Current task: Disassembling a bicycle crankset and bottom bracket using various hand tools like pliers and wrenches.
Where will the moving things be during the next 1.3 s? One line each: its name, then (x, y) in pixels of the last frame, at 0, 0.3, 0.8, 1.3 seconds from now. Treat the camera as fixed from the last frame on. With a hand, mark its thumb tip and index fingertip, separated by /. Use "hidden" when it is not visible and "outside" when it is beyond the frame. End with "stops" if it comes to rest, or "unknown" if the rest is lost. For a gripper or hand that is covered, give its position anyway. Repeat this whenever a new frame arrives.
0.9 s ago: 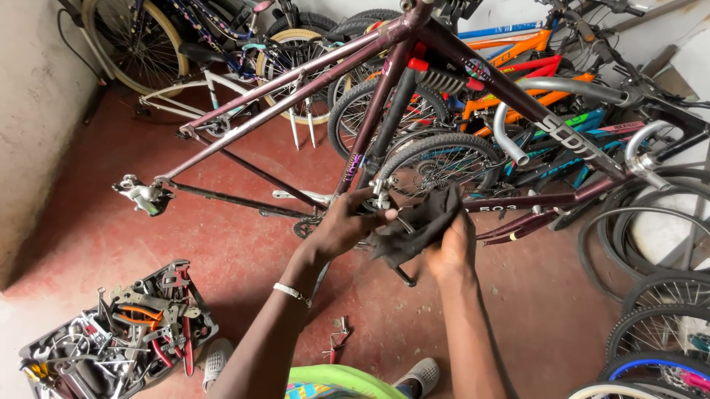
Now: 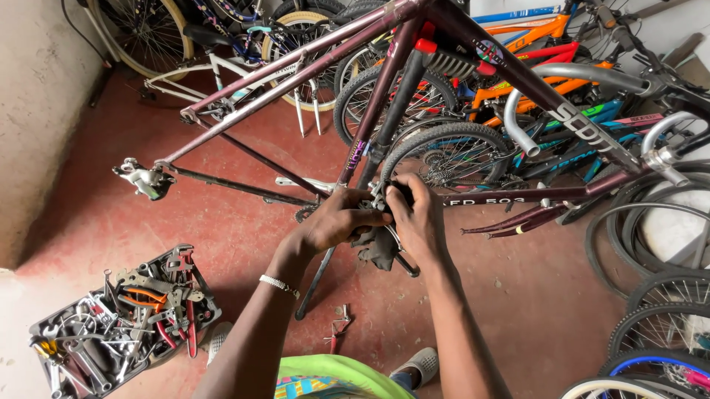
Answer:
black cloth rag: (379, 246) (380, 250) (414, 239) (397, 244)
silver front derailleur: (378, 204) (377, 206) (365, 187) (382, 184)
left hand: (388, 216)/(365, 221) (384, 222)/(363, 229) (391, 199)/(380, 195) (409, 198)/(401, 188)
right hand: (391, 188)/(388, 189) (388, 183)/(387, 193) (445, 193)/(435, 192) (429, 199)/(425, 194)

